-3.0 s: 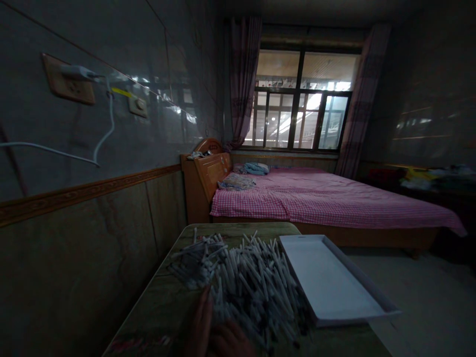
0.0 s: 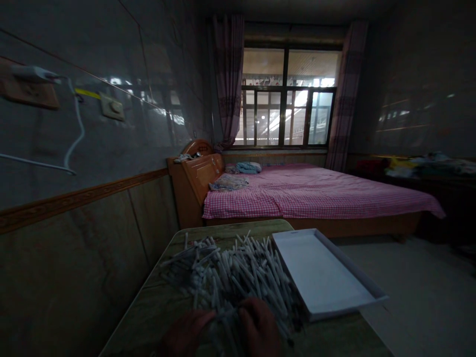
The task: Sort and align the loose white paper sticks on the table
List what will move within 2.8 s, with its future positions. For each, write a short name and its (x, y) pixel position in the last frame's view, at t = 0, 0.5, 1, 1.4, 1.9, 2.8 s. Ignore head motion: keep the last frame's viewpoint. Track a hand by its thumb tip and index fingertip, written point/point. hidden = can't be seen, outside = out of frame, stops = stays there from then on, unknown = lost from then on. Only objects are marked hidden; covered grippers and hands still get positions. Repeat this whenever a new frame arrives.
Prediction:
right hand: (243, 312)/(238, 311) (242, 314)/(237, 306) (245, 309)/(241, 304) (244, 308)/(242, 312) (252, 305)/(246, 299) (245, 314)/(238, 313)

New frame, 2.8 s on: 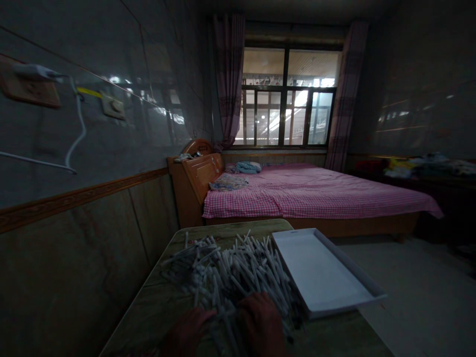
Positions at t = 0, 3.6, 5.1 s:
bunch of white paper sticks: (227, 322) (204, 320) (217, 323)
left hand: (206, 327)/(216, 315) (177, 306)/(186, 296) (172, 307)/(172, 301)
right hand: (246, 312)/(238, 311) (219, 350)/(211, 322) unknown

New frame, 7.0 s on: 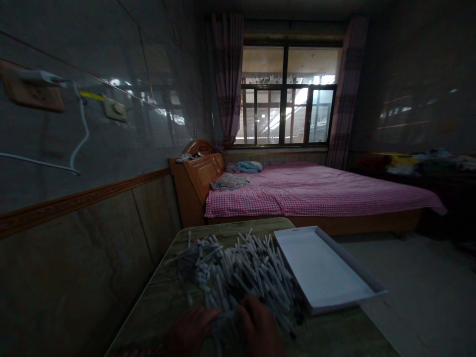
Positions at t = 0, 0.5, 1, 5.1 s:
bunch of white paper sticks: (227, 319) (226, 320) (228, 321) (216, 322)
left hand: (205, 325)/(218, 314) (206, 325)/(217, 314) (209, 323)/(216, 313) (195, 291)/(192, 298)
right hand: (240, 307)/(237, 316) (242, 311)/(237, 311) (249, 304)/(241, 302) unknown

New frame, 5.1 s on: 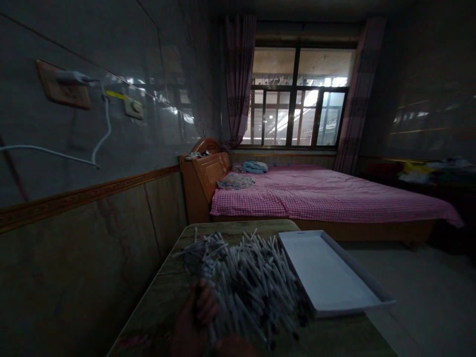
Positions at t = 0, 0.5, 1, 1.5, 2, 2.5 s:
bunch of white paper sticks: (222, 315) (224, 310) (221, 306) (218, 302) stops
left hand: (203, 284)/(201, 290) (184, 284)/(178, 291) (166, 285)/(162, 291) (191, 278)/(202, 270) (191, 288)/(196, 284) (185, 298)/(188, 291)

